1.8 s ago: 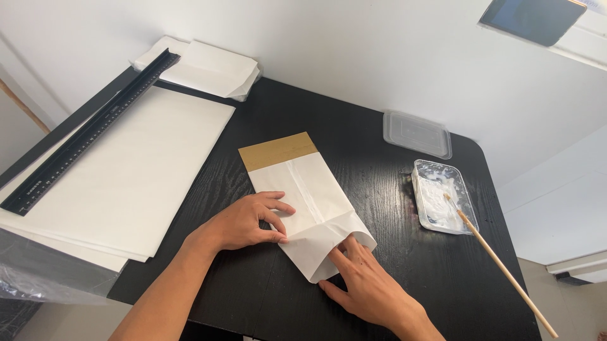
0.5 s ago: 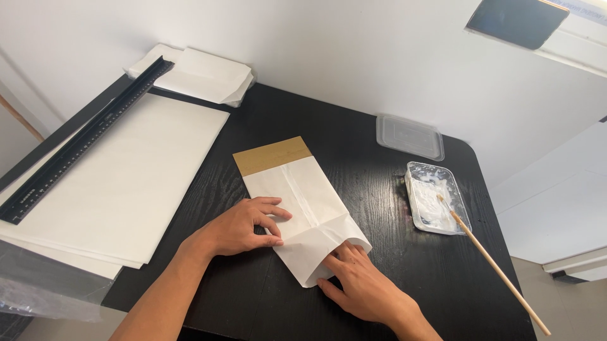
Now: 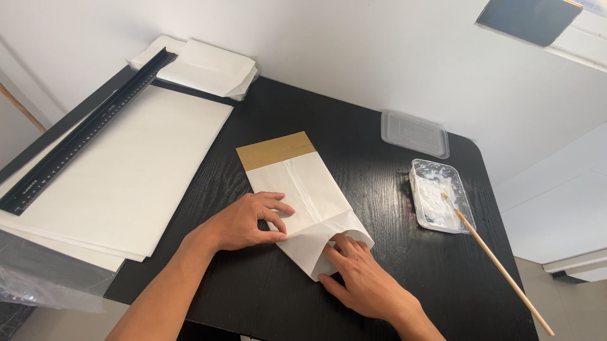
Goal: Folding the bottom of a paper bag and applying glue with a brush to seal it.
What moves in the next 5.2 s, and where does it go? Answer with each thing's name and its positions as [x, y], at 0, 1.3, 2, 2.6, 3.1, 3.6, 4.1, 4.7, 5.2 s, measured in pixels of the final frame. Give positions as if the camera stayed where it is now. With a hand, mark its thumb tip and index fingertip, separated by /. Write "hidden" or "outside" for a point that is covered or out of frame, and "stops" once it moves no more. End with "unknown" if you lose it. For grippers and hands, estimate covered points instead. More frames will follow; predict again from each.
left hand: [286, 238]/[283, 241] [280, 231]/[292, 229] [287, 226]/[288, 222] [278, 213]/[282, 209] [274, 208]/[281, 197] stops
right hand: [321, 277]/[318, 257] [346, 242]/[331, 232] [366, 190]/[353, 183] [346, 207]/[339, 200] [341, 212]/[335, 207] [351, 219]/[334, 209] [353, 255]/[329, 238] [351, 267]/[310, 266] [349, 265]/[320, 267]

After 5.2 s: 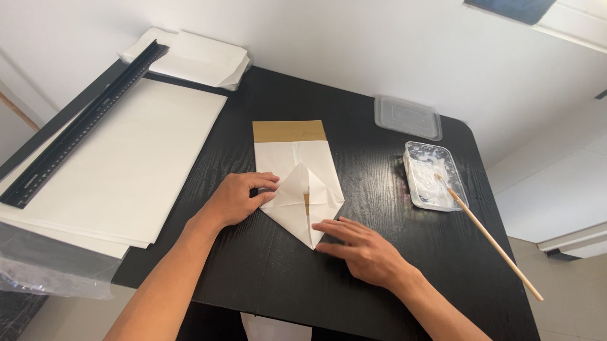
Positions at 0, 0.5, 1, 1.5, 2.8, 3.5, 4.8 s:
white paper bag with brown cardboard insert: [298, 181] [297, 180] [297, 180] [297, 181] [298, 181] [300, 195] [302, 195]
left hand: [272, 194]/[278, 187] [271, 195]/[277, 188] [273, 194]/[278, 191] [273, 195]/[278, 188] [274, 194]/[277, 189] [275, 203]/[274, 203] [314, 191]/[314, 179]
right hand: [347, 245]/[319, 247] [269, 243]/[266, 219] [270, 237]/[270, 218] [286, 246]/[282, 229] [348, 207]/[337, 189] [333, 209]/[332, 209] [334, 214]/[340, 216]

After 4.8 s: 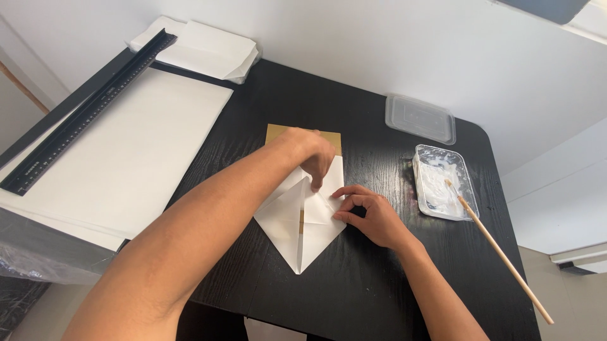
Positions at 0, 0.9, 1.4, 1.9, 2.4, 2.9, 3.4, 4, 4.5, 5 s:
left hand: [316, 190]/[316, 178] [266, 205]/[266, 203] [268, 210]/[267, 207] [266, 213]/[267, 210] [266, 211]/[266, 210] [272, 212]/[272, 205] [282, 206]/[279, 203] [287, 199]/[289, 188] [288, 205]/[290, 193] [286, 205]/[289, 195]
right hand: [334, 216]/[341, 218] [336, 215]/[340, 216] [297, 178]/[294, 174] [282, 204]/[282, 195] [298, 183]/[300, 179] [328, 196]/[327, 195] [327, 215]/[326, 209] [328, 207]/[328, 202] stops

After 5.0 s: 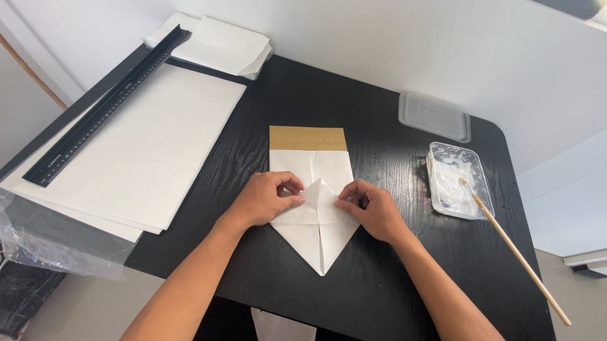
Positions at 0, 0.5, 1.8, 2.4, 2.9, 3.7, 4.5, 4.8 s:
left hand: [300, 201]/[302, 191] [300, 202]/[304, 194] [297, 209]/[304, 202] [337, 214]/[339, 200] [331, 198]/[333, 193] [297, 210]/[302, 195] [314, 186]/[315, 184] [305, 200]/[306, 192]

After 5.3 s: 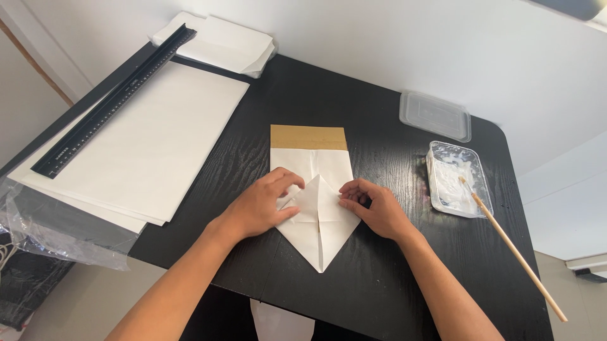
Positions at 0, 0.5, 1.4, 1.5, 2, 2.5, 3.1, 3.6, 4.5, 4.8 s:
left hand: [299, 212]/[303, 186] [309, 225]/[311, 211] [293, 205]/[298, 186] [292, 204]/[297, 190] [295, 203]/[301, 198] [293, 206]/[299, 208] [297, 209]/[301, 216] [288, 207]/[295, 210] [296, 221]/[311, 225] [298, 221]/[313, 225]
right hand: [342, 203]/[342, 194] [340, 203]/[342, 194] [339, 206]/[339, 194] [340, 205]/[340, 195] [339, 206]/[336, 200] [339, 207]/[333, 204] [342, 221]/[329, 224] [341, 224]/[325, 228] [342, 228]/[322, 228] [345, 228]/[322, 227]

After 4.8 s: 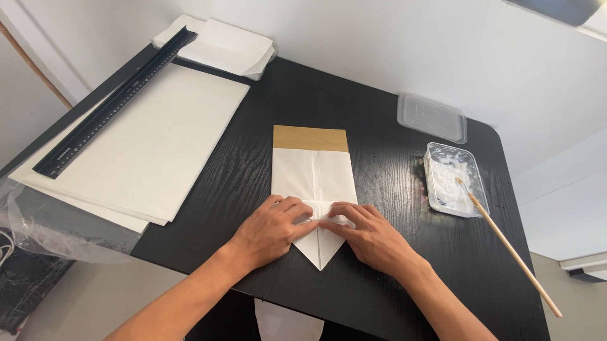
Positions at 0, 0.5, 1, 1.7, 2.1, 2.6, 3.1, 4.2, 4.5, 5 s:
long wooden glue brush: [507, 245] [507, 245] [507, 245] [507, 245] [507, 245] [534, 215] [533, 182] [492, 191] [433, 233] [403, 259]
left hand: [301, 220]/[315, 224] [304, 221]/[314, 227] [299, 220]/[313, 228] [293, 215]/[298, 213] [293, 214]/[302, 199] [292, 214]/[301, 201] [293, 212]/[301, 199] stops
right hand: [346, 227]/[324, 227] [345, 229]/[324, 223] [346, 231]/[323, 227] [350, 229]/[328, 215] [441, 249]/[431, 244] [534, 211]/[526, 205] [524, 180]/[519, 181] [512, 197]/[505, 203] [435, 235]/[435, 232] [401, 269]/[398, 260]

